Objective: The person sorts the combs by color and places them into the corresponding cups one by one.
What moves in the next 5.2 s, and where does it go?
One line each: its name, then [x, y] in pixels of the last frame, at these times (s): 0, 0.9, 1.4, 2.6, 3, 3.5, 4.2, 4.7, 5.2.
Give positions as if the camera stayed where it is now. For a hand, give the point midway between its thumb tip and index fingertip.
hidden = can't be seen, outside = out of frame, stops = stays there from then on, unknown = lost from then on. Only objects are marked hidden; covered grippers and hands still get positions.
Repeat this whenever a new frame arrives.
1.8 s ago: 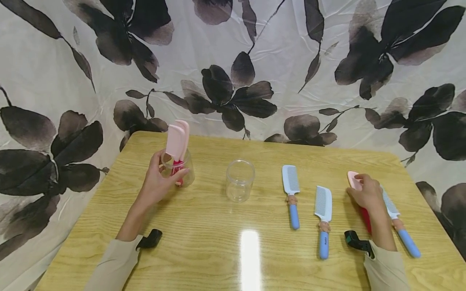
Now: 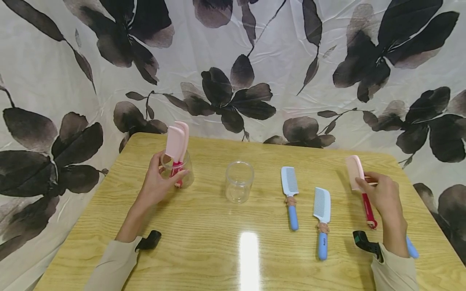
pink comb with red handle: [363, 191] [353, 179] [336, 176] [300, 181] [285, 184] [268, 182] [251, 173] [236, 164] [226, 149]
right hand: [351, 176] [343, 164] [326, 162] [290, 172] [276, 177] [261, 177] [246, 167] [232, 157] [222, 144]

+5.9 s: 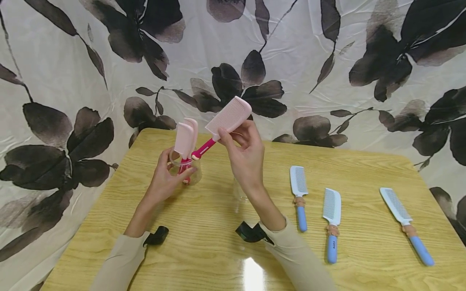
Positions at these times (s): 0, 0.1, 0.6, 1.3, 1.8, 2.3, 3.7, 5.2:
pink comb with red handle: [221, 132] [217, 131] [202, 131] [185, 142] [182, 144] [180, 148] [182, 158] [182, 158]
left hand: [181, 158] [181, 158] [181, 158] [181, 158] [180, 158] [180, 158] [183, 158] [174, 175]
right hand: [218, 128] [215, 127] [199, 125] [180, 132] [175, 132] [174, 137] [193, 156] [219, 188]

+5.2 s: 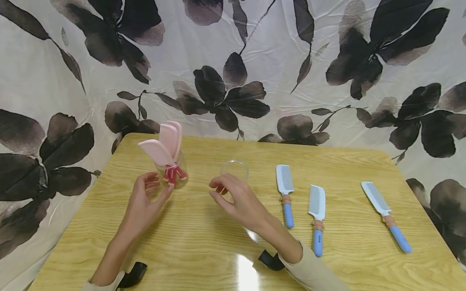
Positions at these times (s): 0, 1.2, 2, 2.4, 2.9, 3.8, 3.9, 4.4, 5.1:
light blue comb: [286, 196] [286, 196] [286, 196] [286, 196] [285, 190] [285, 192] [285, 192] [286, 190] [285, 186]
left hand: [159, 180] [203, 187] [217, 181] [224, 178] [230, 176] stops
right hand: [204, 189] [248, 189] [260, 179] [263, 174] [268, 174] [272, 183] [273, 182] [275, 177] [275, 172]

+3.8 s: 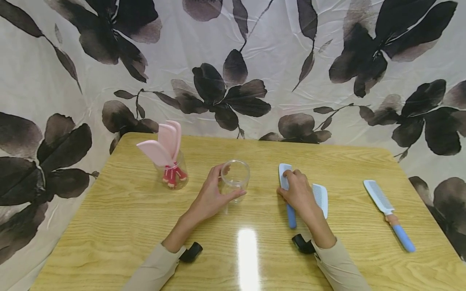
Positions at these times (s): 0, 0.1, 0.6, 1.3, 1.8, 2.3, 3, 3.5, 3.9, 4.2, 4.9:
light blue comb: [288, 195] [288, 195] [288, 192] [287, 188] [285, 177] [286, 165] [287, 146] [286, 134] [276, 128] [264, 131] [243, 147]
right hand: [274, 182] [274, 182] [276, 177] [276, 171] [277, 164] [282, 154] [287, 140] [287, 130] [276, 126] [263, 129] [242, 141]

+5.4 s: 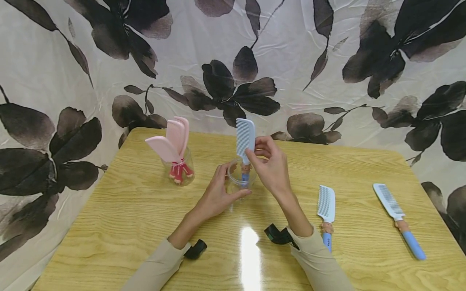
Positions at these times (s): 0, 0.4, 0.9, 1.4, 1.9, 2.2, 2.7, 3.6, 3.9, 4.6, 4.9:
light blue comb: [246, 156] [245, 161] [239, 165] stops
right hand: [243, 147] [243, 150] [242, 156] [249, 158] [267, 163] [278, 167] [296, 175] [321, 197] [320, 201] [315, 195] [313, 188]

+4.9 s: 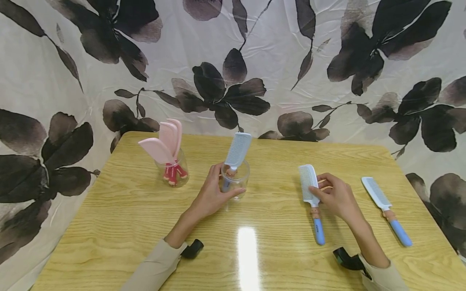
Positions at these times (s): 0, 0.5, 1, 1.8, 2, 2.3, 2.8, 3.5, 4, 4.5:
light blue comb: [314, 205] [309, 192] [298, 181] [283, 162] [281, 153] [281, 138] [266, 133] [245, 155] [251, 150] [251, 158]
right hand: [304, 184] [300, 172] [290, 162] [279, 146] [278, 140] [282, 128] [275, 127] [239, 149] [244, 151] [238, 154]

